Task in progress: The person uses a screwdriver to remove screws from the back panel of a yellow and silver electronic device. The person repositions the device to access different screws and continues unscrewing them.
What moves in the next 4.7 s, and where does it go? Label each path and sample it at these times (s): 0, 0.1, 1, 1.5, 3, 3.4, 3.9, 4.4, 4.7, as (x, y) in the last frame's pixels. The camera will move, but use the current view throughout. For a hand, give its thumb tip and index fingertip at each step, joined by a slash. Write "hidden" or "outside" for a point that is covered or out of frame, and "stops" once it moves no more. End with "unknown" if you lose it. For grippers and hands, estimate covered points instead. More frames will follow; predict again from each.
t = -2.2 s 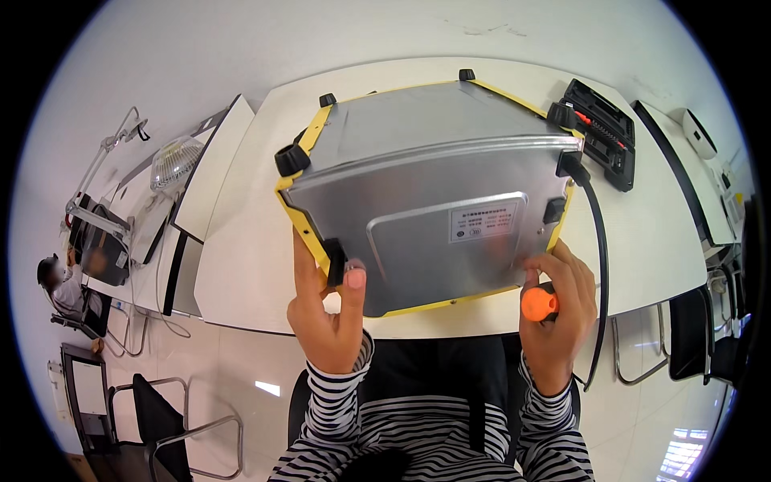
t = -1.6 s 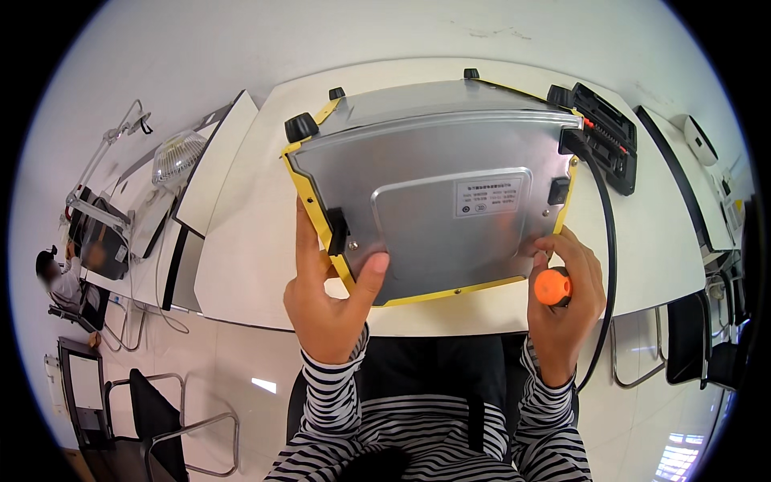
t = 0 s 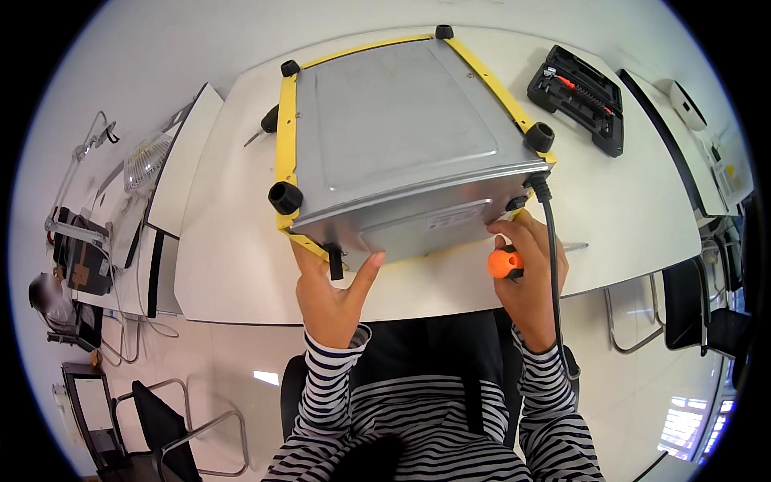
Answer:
yellow and silver electronic device: (410, 151) (409, 153) (406, 167) stops
orange and black screwdriver: (511, 261) (511, 262) (440, 374) (455, 351) (459, 341) stops
left hand: (378, 257)/(303, 212) (378, 258)/(304, 213) (430, 386)/(442, 364) (459, 360)/(454, 342) (458, 355)/(455, 332) (455, 354)/(451, 333) (449, 355)/(449, 330) (458, 352)/(457, 345) (456, 355)/(462, 343)
right hand: (505, 260)/(499, 230) (505, 260)/(500, 229) (424, 427)/(413, 421) (452, 405)/(475, 374) (472, 395)/(475, 361) (472, 393)/(471, 359) (492, 380)/(464, 355) (457, 406)/(466, 365) (462, 407)/(454, 381)

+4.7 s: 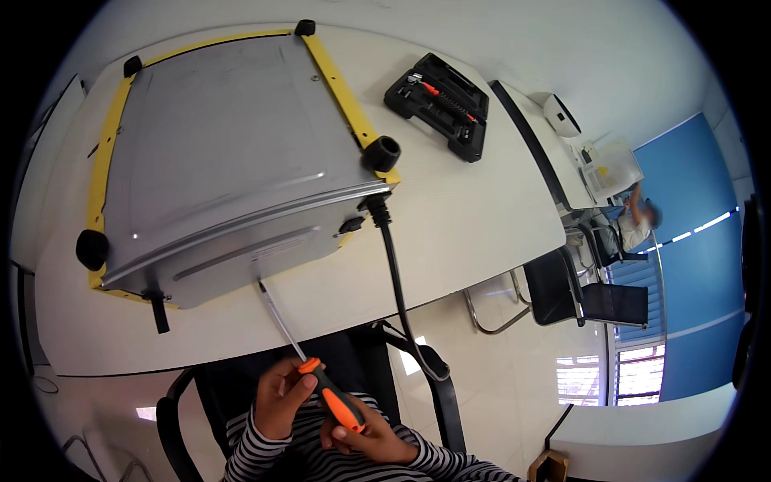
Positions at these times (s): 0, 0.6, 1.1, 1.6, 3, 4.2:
left hand: (314, 378)/(317, 364) (331, 382)/(335, 363) (323, 380)/(334, 357) (330, 383)/(333, 366) (323, 391)/(338, 383) (330, 387)/(335, 376)
right hand: (336, 429)/(320, 402) (343, 433)/(334, 399) (383, 401)/(330, 427) (338, 429)/(335, 405) (367, 405)/(316, 419) (367, 406)/(318, 408)

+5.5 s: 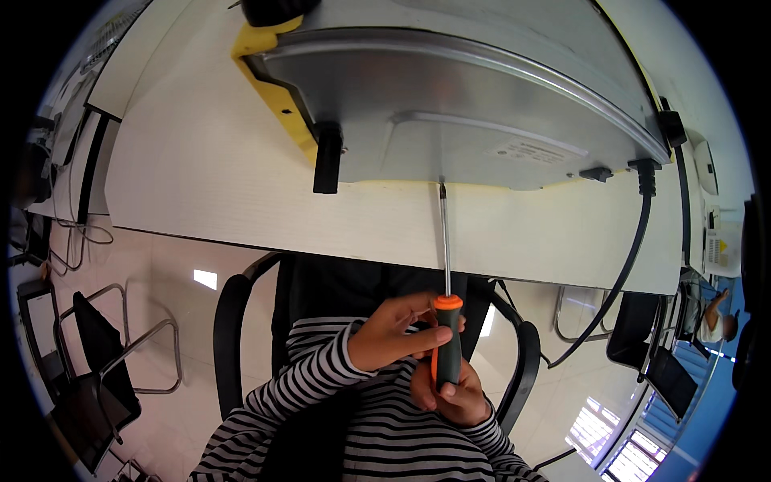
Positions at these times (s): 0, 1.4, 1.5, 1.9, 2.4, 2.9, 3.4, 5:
orange and black screwdriver: (448, 300) (452, 297) (448, 298) (450, 298) (450, 299) (451, 299) (454, 298) (464, 296)
left hand: (451, 333)/(462, 314) (454, 323)/(460, 305) (458, 328)/(459, 311) (455, 322)/(468, 313) (448, 323)/(453, 302) (448, 323)/(468, 308) (462, 332)/(465, 309) (451, 319)/(470, 299)
right hand: (447, 386)/(416, 353) (437, 366)/(444, 338) (427, 364)/(452, 332) (467, 375)/(439, 335) (423, 366)/(462, 326) (475, 362)/(437, 338) (432, 354)/(475, 328) (455, 359)/(478, 331)

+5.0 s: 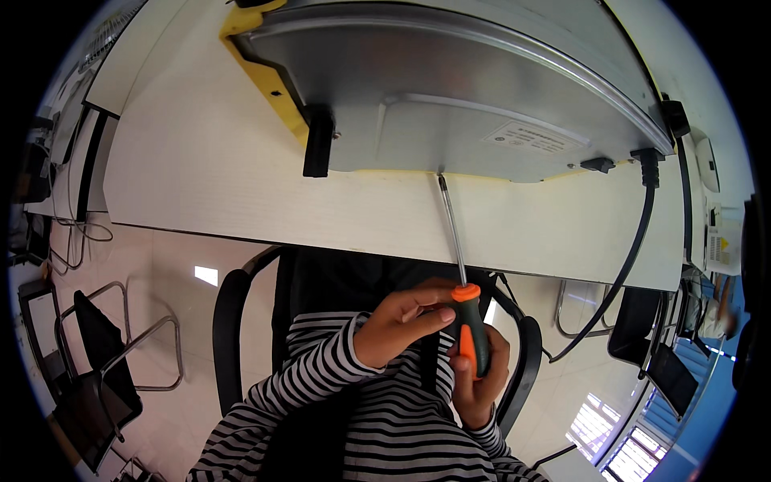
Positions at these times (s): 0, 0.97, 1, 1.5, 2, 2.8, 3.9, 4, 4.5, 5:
orange and black screwdriver: (465, 290) (462, 293) (461, 292) (458, 292) (450, 289) (442, 291) stops
left hand: (452, 313)/(471, 293) (458, 325)/(474, 297) (457, 325)/(474, 298) (464, 323)/(476, 298) (458, 324)/(466, 295) (457, 327)/(465, 299) (432, 322)/(449, 302) (427, 329)/(448, 311) (453, 327)/(457, 308) (428, 336)/(458, 324)
right hand: (456, 355)/(479, 326) (498, 342)/(440, 339) (498, 340)/(439, 341) (473, 361)/(448, 328) (426, 364)/(452, 324) (422, 374)/(420, 337) (432, 370)/(401, 341) (439, 369)/(396, 348) (439, 371)/(419, 330) (450, 385)/(392, 357)

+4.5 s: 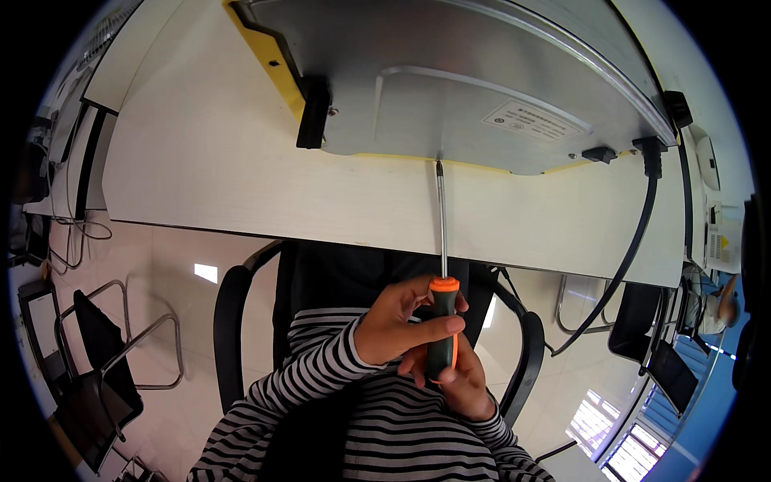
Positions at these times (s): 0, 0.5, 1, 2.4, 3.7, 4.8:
left hand: (458, 323)/(462, 304) (433, 332)/(463, 320) (450, 328)/(458, 303) (435, 312)/(462, 304) (447, 322)/(461, 293) (435, 329)/(465, 306)
right hand: (444, 367)/(423, 326) (455, 381)/(396, 353) (426, 365)/(411, 324) (457, 371)/(415, 352) (448, 356)/(410, 344) (454, 354)/(418, 349)

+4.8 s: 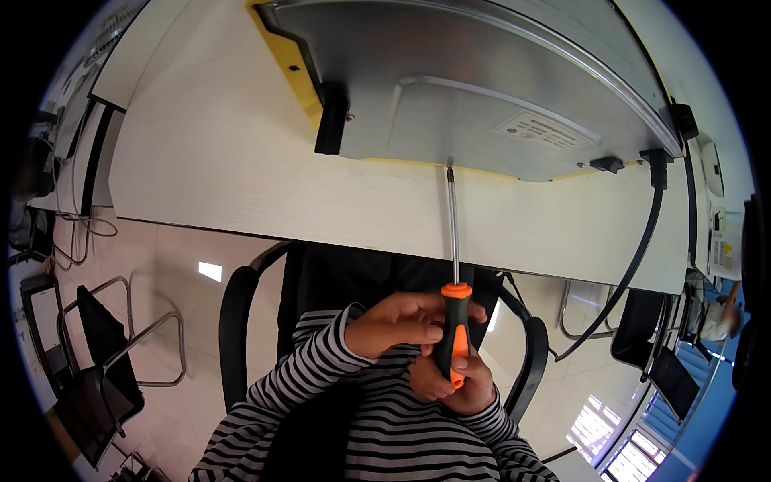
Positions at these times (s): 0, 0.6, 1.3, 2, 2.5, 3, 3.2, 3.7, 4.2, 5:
left hand: (442, 333)/(472, 310) (455, 334)/(465, 298) (454, 335)/(470, 307) (446, 343)/(470, 321) (454, 342)/(465, 315) (456, 335)/(469, 324) stops
right hand: (460, 357)/(425, 352) (436, 370)/(413, 349) (449, 360)/(421, 350) (447, 368)/(427, 347) (453, 366)/(421, 336) (445, 368)/(425, 336) (445, 365)/(425, 331) (443, 368)/(422, 332) (444, 367)/(422, 337) (442, 366)/(424, 346)

